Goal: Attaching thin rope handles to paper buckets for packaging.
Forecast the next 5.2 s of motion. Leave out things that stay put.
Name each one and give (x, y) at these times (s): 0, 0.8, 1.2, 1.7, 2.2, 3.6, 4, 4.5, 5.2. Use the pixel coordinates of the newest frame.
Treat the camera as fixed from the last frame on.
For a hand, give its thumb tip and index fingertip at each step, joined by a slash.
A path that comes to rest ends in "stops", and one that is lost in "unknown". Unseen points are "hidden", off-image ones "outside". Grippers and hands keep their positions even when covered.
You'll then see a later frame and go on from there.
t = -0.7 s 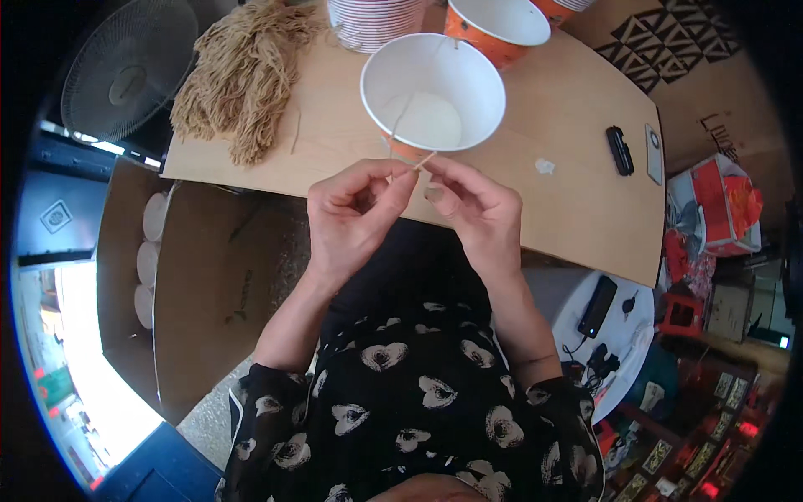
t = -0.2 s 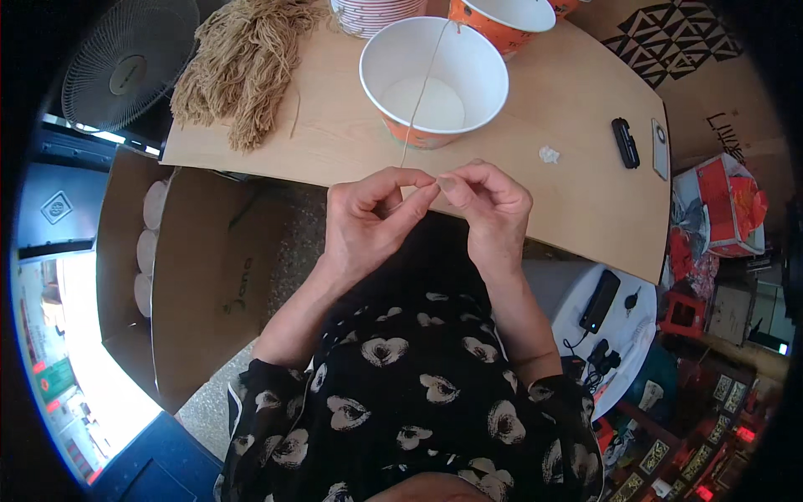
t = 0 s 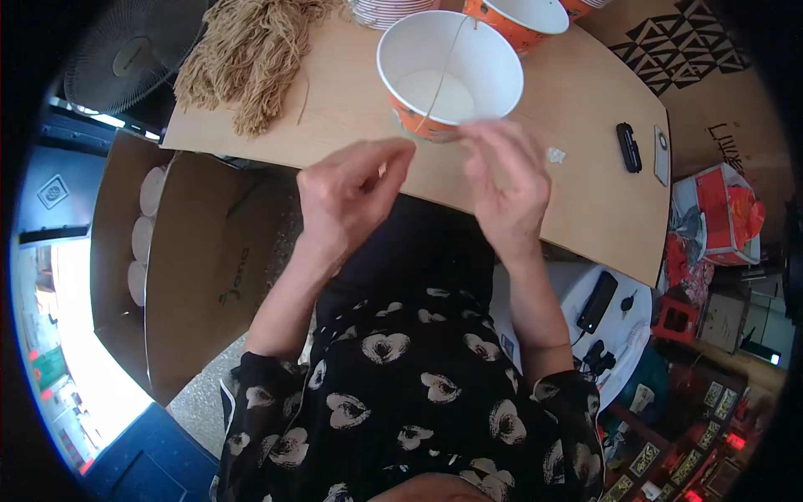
orange paper bucket with white interior: (449, 75) (442, 74) (439, 72) (441, 72) hidden (450, 65) (441, 61) (408, 66) (397, 61)
thin tan rope: (438, 92) (376, 60) (393, 74) (393, 74) (392, 75) (409, 57) (410, 47) (395, 66) (395, 69)
left hand: (406, 161)/(407, 150) (356, 121)/(354, 116) (407, 138)/(407, 132) (412, 140)/(411, 134) (411, 140)/(411, 133) (382, 126)/(383, 117) (401, 21)/(403, 5) (405, 41)/(409, 39) (400, 48)/(414, 24)
right hand: (467, 148)/(468, 133) (451, 108)/(447, 102) stops

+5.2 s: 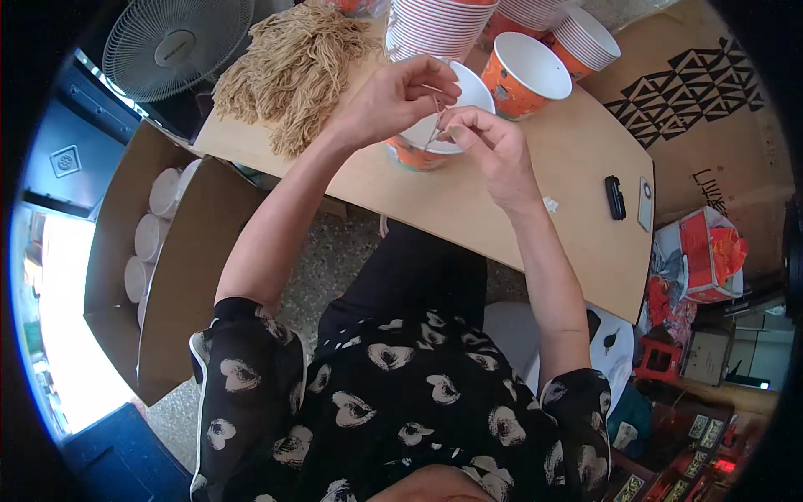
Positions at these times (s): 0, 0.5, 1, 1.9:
orange paper bucket with white interior: (438, 115) (443, 111) (441, 116) (459, 121)
thin tan rope: (435, 122) (431, 124) (440, 134) (472, 107)
left hand: (441, 104)/(454, 85) (431, 98)/(423, 93) (431, 145)/(420, 142) (460, 108)/(462, 104)
right hand: (457, 129)/(449, 135) (453, 125)/(444, 130) (453, 128)/(445, 131) (444, 132)/(434, 127)

